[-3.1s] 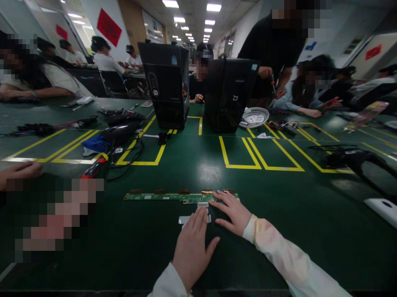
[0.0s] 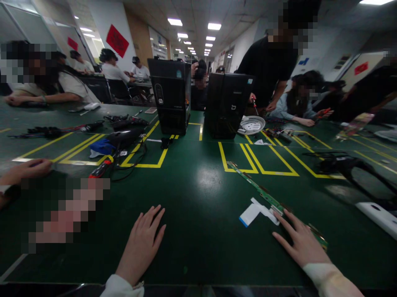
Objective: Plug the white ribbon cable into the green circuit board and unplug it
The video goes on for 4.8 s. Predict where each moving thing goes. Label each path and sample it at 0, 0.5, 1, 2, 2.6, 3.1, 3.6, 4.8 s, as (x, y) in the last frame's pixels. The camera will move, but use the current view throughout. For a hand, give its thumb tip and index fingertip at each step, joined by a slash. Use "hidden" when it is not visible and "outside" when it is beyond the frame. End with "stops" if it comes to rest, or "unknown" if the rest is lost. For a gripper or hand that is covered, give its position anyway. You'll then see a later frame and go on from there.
long green circuit board: (267, 196) hidden hidden (321, 195) (321, 197) (321, 197) (321, 197) (304, 194)
white ribbon cable: (256, 210) hidden hidden (304, 194) (238, 193) (184, 236) stops

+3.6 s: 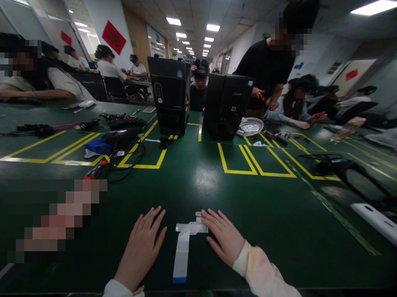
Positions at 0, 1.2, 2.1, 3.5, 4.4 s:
long green circuit board: (322, 200) (301, 195) (282, 197) (181, 199) (182, 198)
white ribbon cable: (185, 239) (185, 238) (185, 238) (185, 238) (201, 225)
left hand: (164, 228)/(165, 211) (164, 228)/(164, 211) (165, 227)/(166, 210) (165, 227)/(166, 210) (196, 235)/(201, 219)
right hand: (211, 239)/(199, 220) (313, 216)/(318, 214) (310, 211)/(311, 205) (212, 215)/(214, 200) (214, 219)/(209, 203)

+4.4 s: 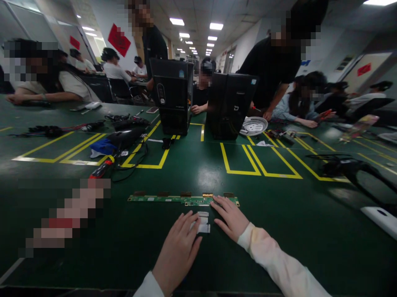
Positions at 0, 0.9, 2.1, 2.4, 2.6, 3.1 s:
white ribbon cable: (202, 226) (186, 224) (185, 223) (184, 223) (184, 221) (205, 221)
left hand: (198, 236)/(203, 220) (210, 237)/(210, 218) (211, 237)/(209, 216) (208, 238)/(210, 217) (207, 238)/(210, 217) (204, 235)/(208, 214)

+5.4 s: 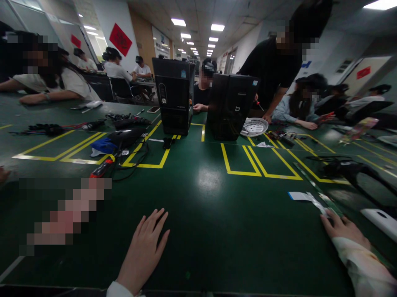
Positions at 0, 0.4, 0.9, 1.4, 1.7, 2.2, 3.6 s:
white ribbon cable: (310, 198) (310, 198) (309, 198) (309, 200) (312, 211) (303, 209) (183, 237)
right hand: (324, 212)/(328, 211) (323, 212)/(328, 214) (325, 213)/(328, 208) (324, 214)/(321, 211) (326, 215)/(327, 212) (313, 216)/(309, 211) (196, 252)/(187, 232)

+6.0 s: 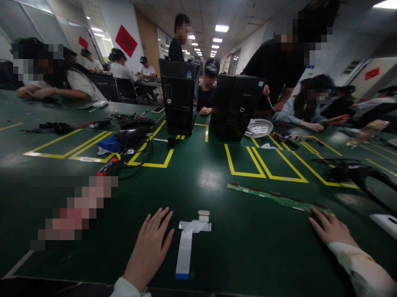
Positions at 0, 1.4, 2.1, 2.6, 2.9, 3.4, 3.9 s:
white ribbon cable: (188, 237) (197, 228) (188, 222) stops
left hand: (171, 230)/(173, 212) (192, 237)/(198, 220) (211, 238)/(212, 219) (212, 236)/(213, 217) (212, 235)/(212, 217) stops

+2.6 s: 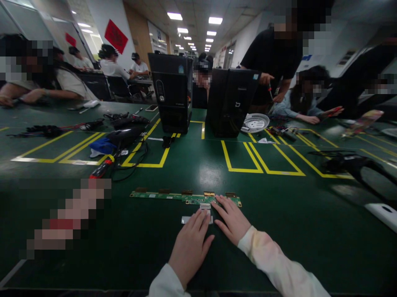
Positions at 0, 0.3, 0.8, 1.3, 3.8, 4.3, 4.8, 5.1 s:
long green circuit board: (185, 197) (186, 197) (186, 197) (186, 197) hidden (332, 197) stops
white ribbon cable: (187, 220) (186, 220) (186, 220) (185, 219) hidden (314, 206) (311, 204) (277, 206)
left hand: (210, 235)/(211, 216) (210, 233)/(210, 215) (210, 232)/(210, 214) (210, 231)/(211, 213) (169, 231)/(169, 214) stops

